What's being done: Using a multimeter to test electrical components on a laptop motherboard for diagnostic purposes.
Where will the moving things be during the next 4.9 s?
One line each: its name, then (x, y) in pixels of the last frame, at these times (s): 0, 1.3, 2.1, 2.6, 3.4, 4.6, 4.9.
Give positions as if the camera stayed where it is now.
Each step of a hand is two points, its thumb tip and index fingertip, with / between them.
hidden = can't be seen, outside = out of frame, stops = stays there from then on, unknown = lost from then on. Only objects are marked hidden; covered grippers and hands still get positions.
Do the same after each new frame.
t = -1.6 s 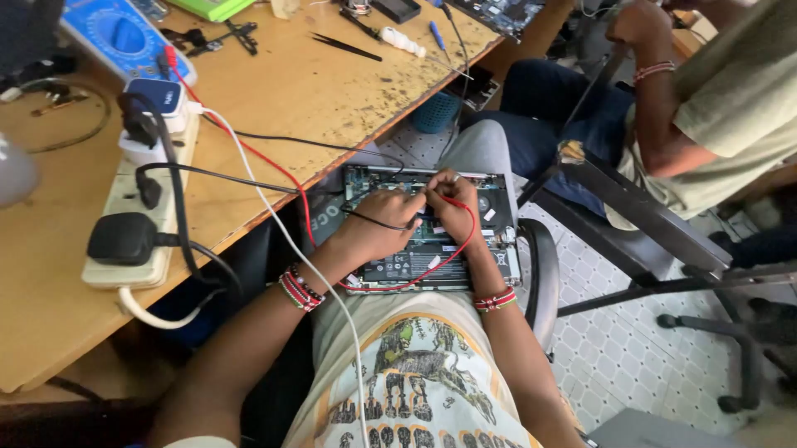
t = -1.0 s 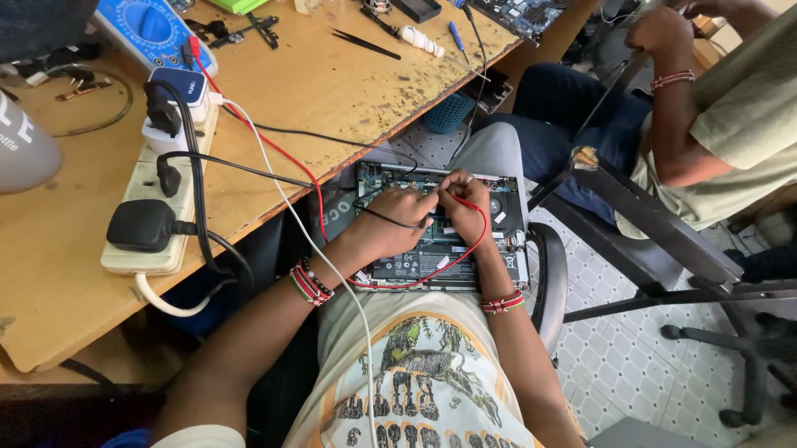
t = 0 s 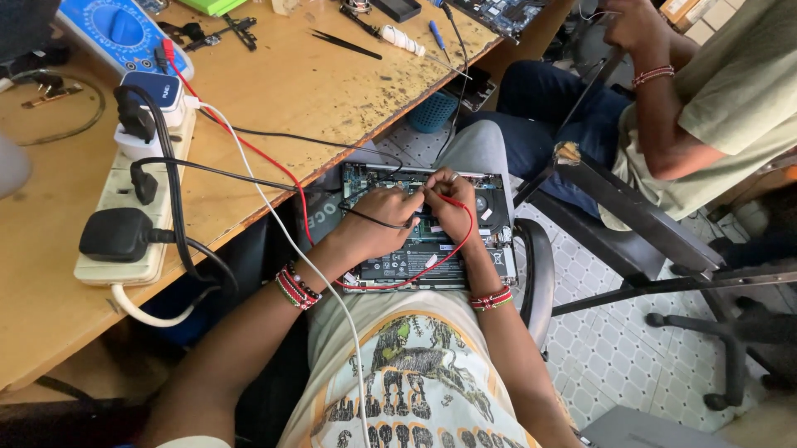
red multimeter probe: (447, 199) (448, 199) (445, 197) (446, 198) (420, 204) stops
black multimeter probe: (415, 213) (415, 212) (402, 188) (388, 181) (387, 178) (389, 185) (389, 186)
left hand: (413, 215)/(432, 182) (413, 215)/(433, 184) (404, 188)/(399, 190) (394, 186)/(387, 188) (393, 186)/(383, 198) (396, 197)/(387, 197) (395, 194)/(385, 200)
right hand: (422, 189)/(425, 184) (422, 188)/(425, 185) (422, 189)/(426, 185) (423, 189)/(427, 186) (405, 197)/(405, 206) stops

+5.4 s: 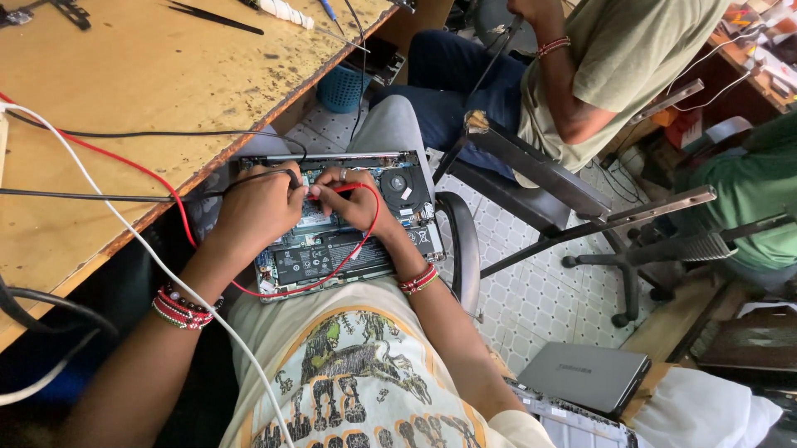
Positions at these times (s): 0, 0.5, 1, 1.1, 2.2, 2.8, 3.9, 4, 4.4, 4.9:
red multimeter probe: (334, 190) (332, 190) (332, 190) (333, 191) (333, 191) (330, 196) (323, 198) (323, 197) (328, 196) (358, 172)
black multimeter probe: (294, 178) (294, 178) (294, 178) (295, 178) (292, 173) (291, 175) (296, 177) (296, 177) (294, 177) (280, 167)
left hand: (301, 184)/(291, 192) (299, 183)/(291, 193) (301, 182)/(292, 195) (301, 181)/(291, 195) (298, 179)/(286, 198) (297, 180)/(286, 200) (301, 193)/(291, 196) (301, 192)/(291, 197) (300, 190)/(291, 199) (286, 174)/(282, 178)
right hand: (314, 189)/(313, 196) (315, 187)/(313, 196) (315, 187)/(314, 195) (315, 187)/(314, 195) (314, 187)/(314, 194) (312, 194)/(312, 201) (303, 198)/(305, 202) (303, 198)/(304, 202) (308, 201)/(308, 200) (334, 167)/(337, 165)

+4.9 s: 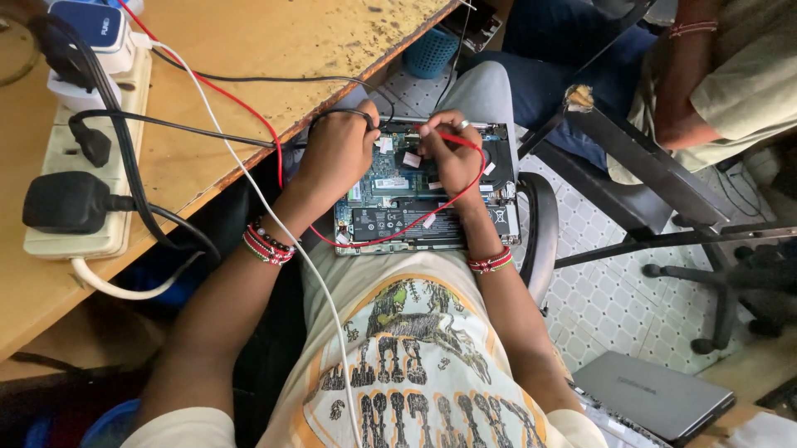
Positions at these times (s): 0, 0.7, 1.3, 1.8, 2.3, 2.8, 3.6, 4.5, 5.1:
red multimeter probe: (446, 136) (415, 139) (406, 150) (414, 142) (414, 145) (413, 146) (419, 144) stops
black multimeter probe: (370, 122) (371, 119) (368, 115) (372, 119) (377, 118) (375, 116) (376, 114) (382, 115) (383, 111)
left hand: (375, 129)/(371, 133) (376, 129)/(368, 137) (371, 123)/(362, 133) (376, 133)/(372, 135) (371, 140)/(390, 135) (366, 140)/(386, 137) stops
right hand: (421, 128)/(425, 126) (405, 139)/(403, 131) (395, 153)/(391, 146) (399, 144)/(393, 138) (398, 145)/(392, 141) (398, 149)/(393, 145) (401, 145)/(396, 142) stops

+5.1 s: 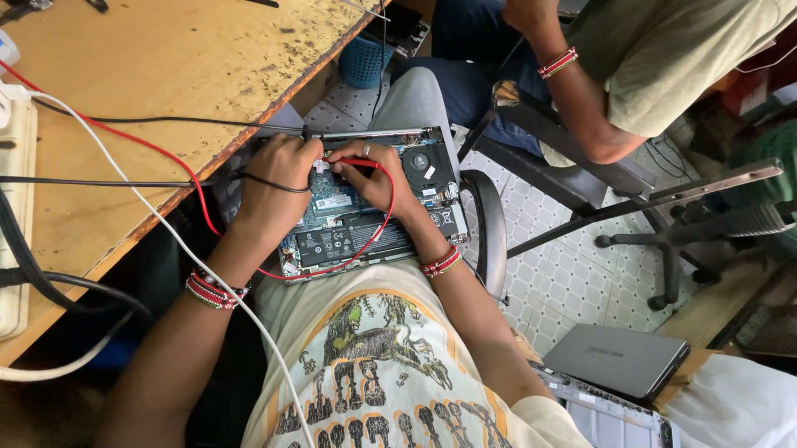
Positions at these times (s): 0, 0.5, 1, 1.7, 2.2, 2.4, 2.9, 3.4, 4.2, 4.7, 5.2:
black multimeter probe: (306, 133) (303, 137) (302, 136) (305, 136) (306, 137) (307, 137) (305, 136) (298, 133) (300, 134) (291, 128) (299, 133)
left hand: (297, 163)/(313, 161) (295, 160)/(310, 161) (292, 158)/(308, 157) (297, 157)/(313, 156) (296, 159)/(312, 158) (300, 161)/(313, 157) (301, 163)/(314, 154) (294, 168)/(307, 149) (296, 181)/(310, 158) (285, 162)/(300, 155) (299, 160)/(308, 154)

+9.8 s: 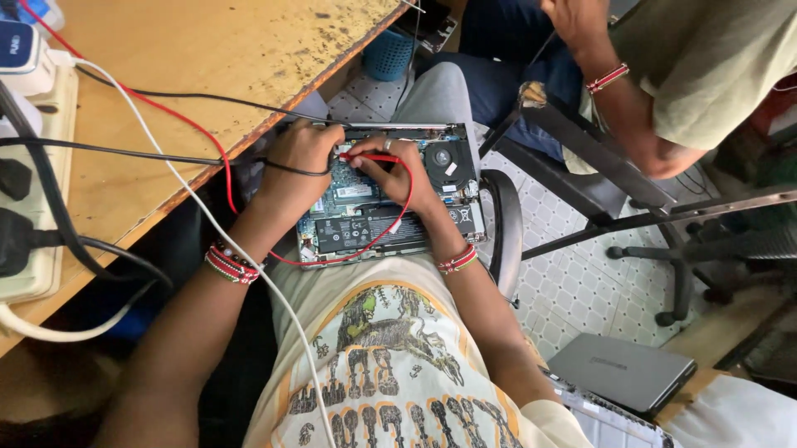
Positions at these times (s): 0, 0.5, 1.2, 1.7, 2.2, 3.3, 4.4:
left hand: (316, 154)/(335, 149) (323, 152)/(336, 149) (334, 154)/(337, 148) stops

